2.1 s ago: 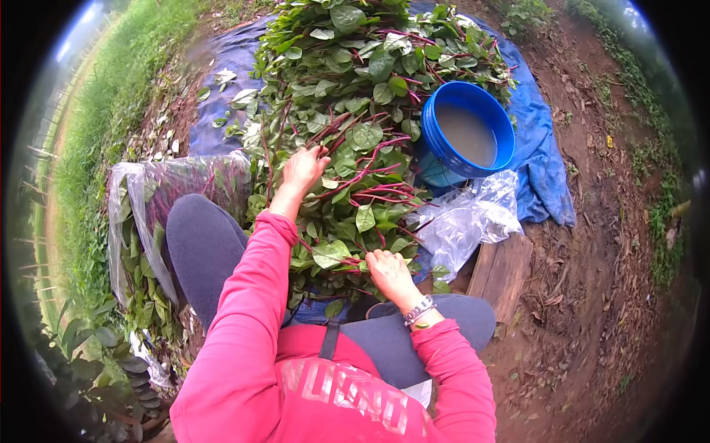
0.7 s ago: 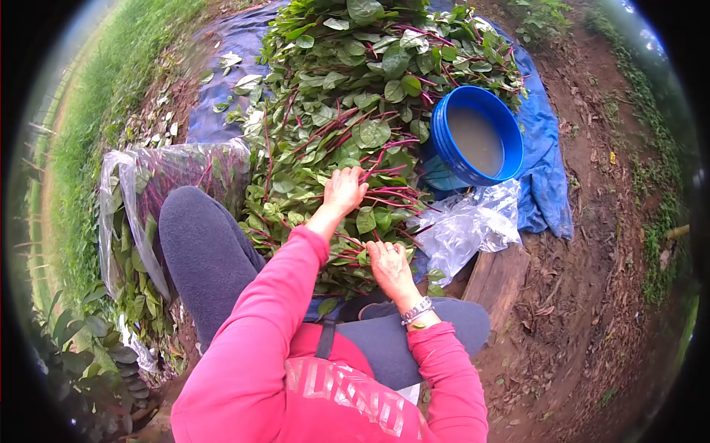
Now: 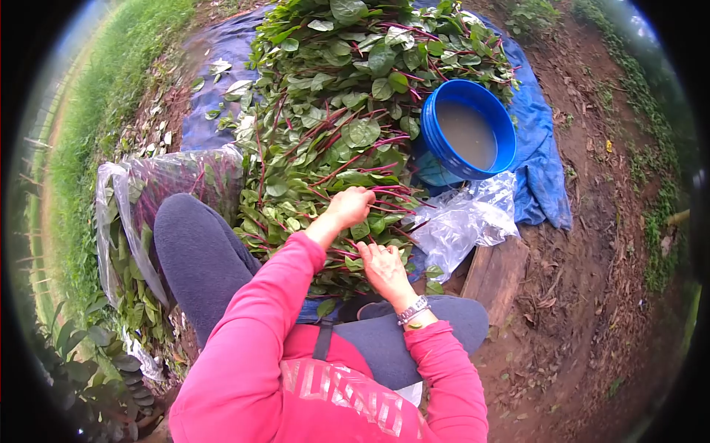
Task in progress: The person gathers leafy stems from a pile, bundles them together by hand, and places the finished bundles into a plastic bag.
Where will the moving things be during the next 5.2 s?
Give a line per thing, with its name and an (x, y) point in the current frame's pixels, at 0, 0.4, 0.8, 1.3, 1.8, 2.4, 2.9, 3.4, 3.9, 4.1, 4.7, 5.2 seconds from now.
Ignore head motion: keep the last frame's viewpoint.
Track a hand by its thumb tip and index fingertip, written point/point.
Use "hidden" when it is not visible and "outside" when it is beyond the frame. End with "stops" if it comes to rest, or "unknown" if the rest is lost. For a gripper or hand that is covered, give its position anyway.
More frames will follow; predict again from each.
bunch of leafy red stems: (344, 259) (348, 257) (345, 258) (351, 256) (351, 255) (347, 259) (351, 257) (346, 259) (338, 264) (342, 262) (359, 254) (354, 255)
leafy red stem: hidden hidden (365, 189) (375, 202) hidden hidden hidden hidden hidden hidden hidden hidden
leafy red stem: hidden hidden hidden hidden hidden hidden hidden hidden hidden hidden (386, 194) (374, 214)
left hand: (366, 209)/(370, 206) (358, 214)/(366, 206) (362, 215)/(367, 210) (367, 210)/(373, 203) (372, 193)/(375, 183) (361, 250)/(371, 241) (367, 191)/(373, 184) (363, 238)/(365, 227) (364, 235)/(378, 224) (371, 236)/(385, 232) (387, 196)/(388, 192) (371, 221)/(373, 215)
right hand: (368, 259)/(364, 248) (376, 259)/(374, 252) (373, 260)/(370, 253) (379, 257)/(379, 250) (377, 257)/(373, 246) (373, 256)/(373, 249) (377, 258)/(375, 252) (380, 253)/(379, 245) (369, 260)/(366, 251) (369, 263)/(366, 253) (381, 257)/(380, 250) (382, 256)/(383, 249)

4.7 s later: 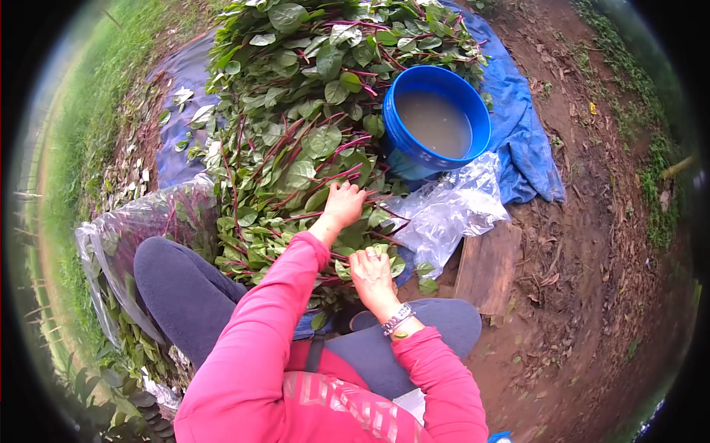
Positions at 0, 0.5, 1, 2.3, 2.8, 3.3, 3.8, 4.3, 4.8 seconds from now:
bunch of leafy red stems: (335, 268) (331, 269) (325, 269) (321, 267) (322, 266) (323, 272) (330, 273) (321, 274) (329, 271)
leafy red stem: (357, 199) (347, 223) hidden hidden hidden hidden hidden hidden hidden
left hand: (358, 202)/(360, 197) (345, 231)/(347, 224) (333, 180)/(330, 178) (338, 222)/(339, 216) (344, 172)/(342, 171) (344, 250)/(353, 222) (365, 205)/(366, 202) (327, 254)/(336, 247) (350, 200)/(347, 197)

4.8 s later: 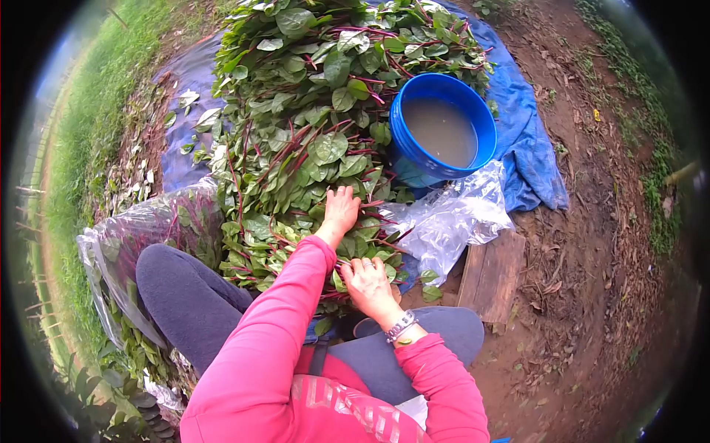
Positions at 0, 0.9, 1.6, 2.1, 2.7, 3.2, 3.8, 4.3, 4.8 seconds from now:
bunch of leafy red stems: (334, 279) (325, 275) (324, 275) (317, 280) (331, 277) (322, 278) stops
leafy red stem: hidden hidden hidden hidden hidden hidden (321, 181) (285, 179) hidden
left hand: (356, 208)/(353, 204) (339, 232)/(344, 230) (338, 213)/(351, 210) (323, 180)/(323, 180) (352, 221)/(350, 211) (324, 259)/(337, 255) (324, 190)/(323, 185) (320, 192)/(317, 183) (329, 230)/(332, 224)

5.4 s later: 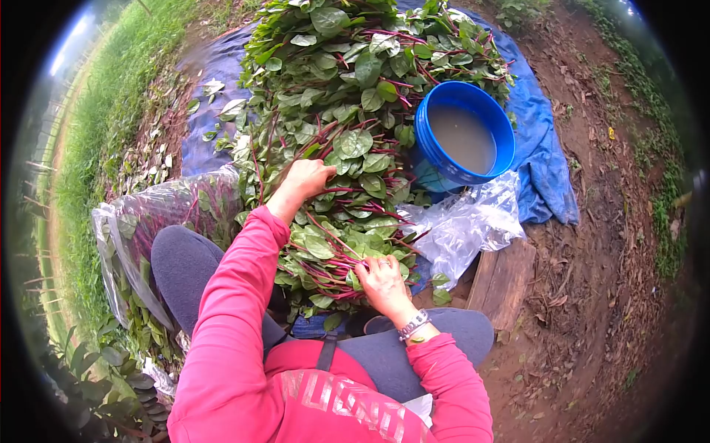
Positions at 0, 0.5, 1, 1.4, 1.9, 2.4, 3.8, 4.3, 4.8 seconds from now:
bunch of leafy red stems: (336, 269) (339, 279) (336, 271) (338, 271) (339, 271) (342, 266) (345, 266) (348, 270) (354, 270)
left hand: (323, 178)/(327, 178) (363, 247)/(369, 227) (326, 212)/(333, 211) (303, 204)/(309, 201) (344, 202)/(344, 195) (346, 200)/(338, 190) (350, 208)/(355, 195) (364, 248)/(371, 243) (385, 218)/(387, 212)
right hand: (367, 276)/(362, 269) (366, 276)/(361, 268) (372, 281)/(363, 271) (372, 282)/(364, 272) (371, 281)/(364, 272) (371, 279)/(364, 268) (375, 275)/(372, 251) (373, 271)/(371, 253) (373, 267)/(370, 256)

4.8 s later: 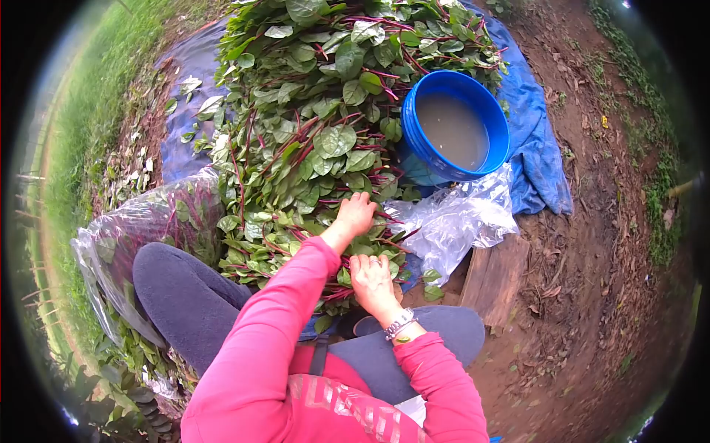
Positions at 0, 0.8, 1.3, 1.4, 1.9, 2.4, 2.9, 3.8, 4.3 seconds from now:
bunch of leafy red stems: (341, 277) (328, 273) (337, 272) (336, 270) (329, 267) stops
leafy red stem: hidden hidden hidden (351, 202) (358, 182) (348, 214) hidden hidden hidden
left hand: (372, 218)/(374, 211) (343, 252)/(346, 246) (354, 206)/(355, 200) (352, 204)/(353, 198) (359, 184)/(366, 176) (347, 224)/(352, 219) (348, 205)/(350, 203) (341, 191)/(343, 181) (344, 241)/(347, 241)

